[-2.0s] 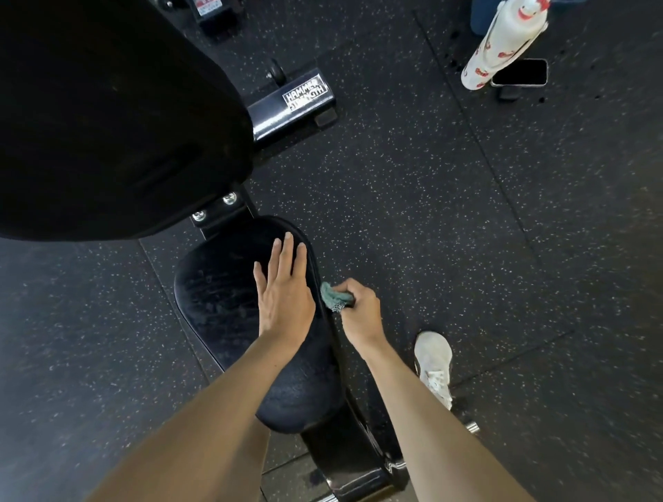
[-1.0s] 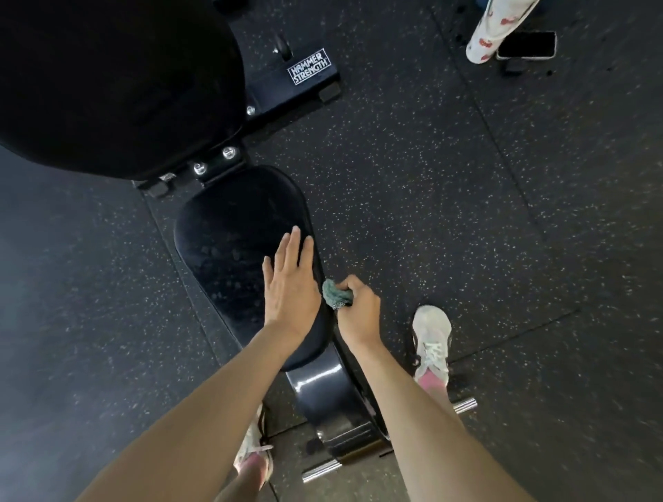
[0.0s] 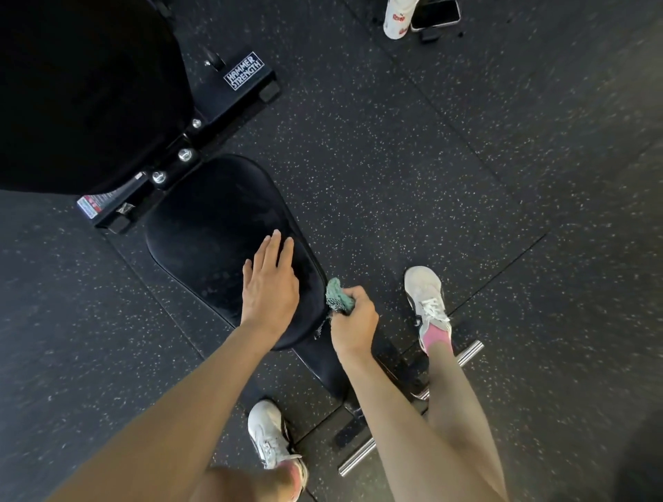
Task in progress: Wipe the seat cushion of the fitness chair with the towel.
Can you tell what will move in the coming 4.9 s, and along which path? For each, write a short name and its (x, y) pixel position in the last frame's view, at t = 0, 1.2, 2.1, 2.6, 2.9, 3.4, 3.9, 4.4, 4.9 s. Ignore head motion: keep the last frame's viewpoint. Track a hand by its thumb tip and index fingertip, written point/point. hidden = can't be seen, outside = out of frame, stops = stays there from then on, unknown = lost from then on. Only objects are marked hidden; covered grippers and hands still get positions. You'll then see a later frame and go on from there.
green towel with mesh side: (338, 297) (327, 282) (275, 200) (272, 199) (258, 173) (206, 152) (199, 159) (203, 167) (231, 146)
left hand: (288, 268)/(283, 234) (269, 281)/(262, 247) (251, 250)/(243, 202) (249, 226)/(231, 191) (242, 202)/(220, 174) (189, 166)/(190, 160) (185, 173)/(189, 138) (181, 176)/(201, 159) (218, 163)/(216, 133)
right hand: (343, 317)/(336, 300) (344, 299)/(326, 274) (293, 202)/(276, 189) (292, 196)/(270, 188) (274, 170)/(257, 157) (208, 161)/(211, 139) (251, 159)/(244, 145) (223, 176)/(253, 152) (230, 183)/(246, 155)

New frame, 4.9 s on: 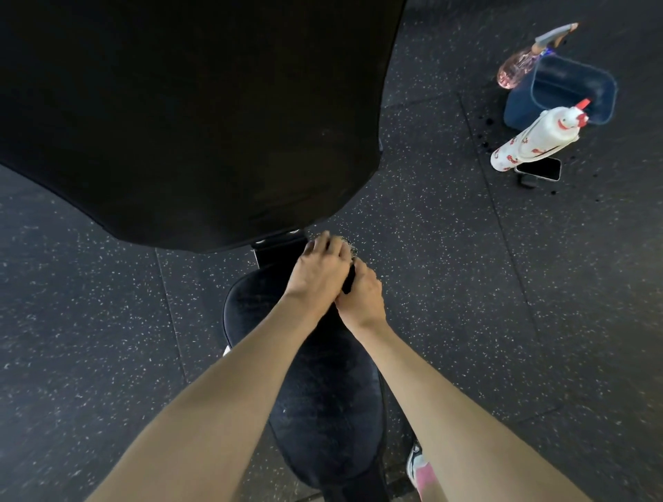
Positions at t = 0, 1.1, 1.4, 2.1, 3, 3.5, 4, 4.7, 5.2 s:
green towel with mesh side: (350, 254) (316, 183) (337, 165) (386, 132) (375, 163) outside (193, 61) (296, 221) (352, 176)
left hand: (330, 264)/(341, 234) (311, 191)/(318, 161) (309, 191)/(339, 155) (375, 162)/(390, 143) (343, 217)/(376, 184) (62, 45)/outside (126, 117)/(192, 74) (242, 282)/(289, 234) (325, 203)/(371, 188)
right hand: (331, 285)/(353, 258) (372, 213)/(377, 167) (378, 200)/(377, 123) (400, 199)/(364, 143) (414, 194)/(389, 119) (379, 164)/(391, 15) (378, 162)/(390, 17) (425, 203)/(409, 125) (433, 138)/(398, 152)

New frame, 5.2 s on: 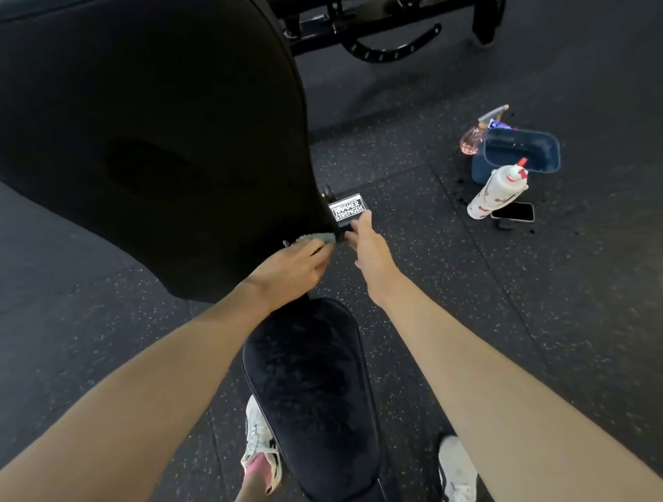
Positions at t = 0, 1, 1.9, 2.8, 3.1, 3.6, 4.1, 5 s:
green towel with mesh side: (319, 240) (340, 235) (334, 235) (325, 261) (294, 271) (293, 252) (299, 260) (286, 260)
left hand: (302, 259)/(334, 246) (327, 253)/(340, 240) (315, 258)/(334, 246) (310, 283)/(327, 270) (298, 292)/(306, 287) (285, 267)/(293, 263) (288, 276)/(295, 267) (273, 275)/(281, 268)
right hand: (362, 212)/(351, 221) (375, 246)/(349, 255) (373, 245)/(346, 253) (362, 255)/(335, 265) (339, 258)/(326, 270) (324, 274)/(339, 233) (312, 287)/(328, 240) (320, 280)/(324, 236)

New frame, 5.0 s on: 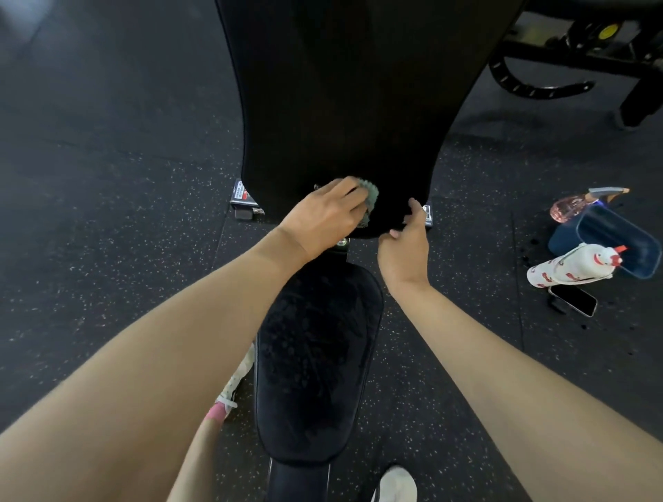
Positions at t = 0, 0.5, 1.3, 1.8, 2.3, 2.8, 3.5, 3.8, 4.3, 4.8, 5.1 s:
green towel with mesh side: (365, 200) (277, 150) (313, 202) (337, 193) (370, 216) (326, 219) (272, 223) (213, 158) (245, 189) (242, 193) (223, 160)
left hand: (345, 208)/(355, 207) (240, 182)/(270, 152) (286, 221)/(306, 200) (314, 208)/(333, 190) (347, 233)/(369, 225) (252, 244)/(265, 240) (236, 238)/(260, 225) (213, 184)/(200, 152) (238, 206)/(246, 190) (251, 210)/(252, 191) (227, 174)/(229, 152)
right hand: (385, 238)/(410, 198) (369, 229)/(380, 181) (392, 218)/(438, 181) (389, 226)/(435, 182) (391, 235)/(412, 204) (376, 254)/(401, 224) (344, 263)/(366, 236) (298, 236)/(323, 215) (292, 215)/(313, 205) (293, 224)/(309, 212) (271, 219)/(291, 208)

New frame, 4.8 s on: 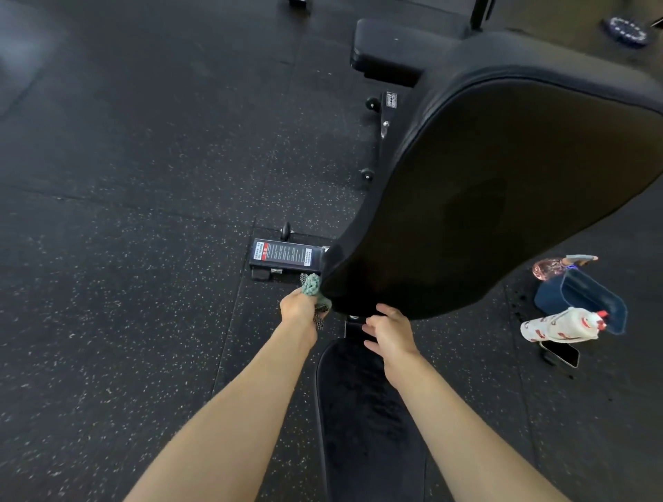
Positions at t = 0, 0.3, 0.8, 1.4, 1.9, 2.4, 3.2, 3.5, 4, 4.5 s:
green towel with mesh side: (313, 289) (308, 266) (313, 276) (350, 222) (383, 148) (556, 10) (639, 77) (496, 5) (352, 213) (369, 195)
left hand: (320, 304)/(324, 289) (309, 278)/(316, 261) (307, 296)/(310, 273) (345, 245)/(353, 228) (376, 190)/(395, 168) (500, 52)/(533, 11) (597, 63)/(627, 25) (444, 38)/outside (326, 225)/(341, 201) (349, 219)/(360, 185)
right hand: (371, 325)/(376, 308) (351, 320)/(360, 304) (363, 313)/(362, 295) (406, 282)/(391, 265) (510, 184)/(489, 166) (625, 154)/(600, 132) (652, 120)/outside (600, 46)/outside (477, 69)/(511, 38) (495, 66)/(514, 47)

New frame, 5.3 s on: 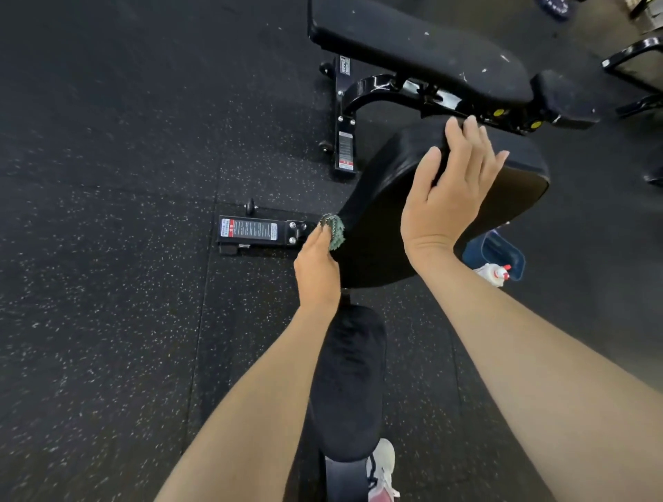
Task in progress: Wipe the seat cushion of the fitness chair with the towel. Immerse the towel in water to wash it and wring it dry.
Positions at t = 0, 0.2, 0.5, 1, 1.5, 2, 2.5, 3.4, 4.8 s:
green towel with mesh side: (333, 231) (304, 277) (290, 306) (344, 282) (324, 315) (356, 372) (364, 440) (611, 367) outside
left hand: (317, 257)/(324, 231) (296, 288)/(302, 291) (287, 316)/(293, 309) (346, 294)/(350, 289) (310, 327)/(317, 306) (338, 383)/(351, 362) (347, 442)/(364, 429) (632, 364)/(621, 364) outside
right hand: (444, 147)/(455, 125) (434, 158)/(456, 123) (387, 273)/(392, 236) (407, 296)/(411, 272) (402, 350)/(398, 330) (399, 391)/(388, 378) (396, 434)/(380, 419) (627, 369)/(601, 351) outside

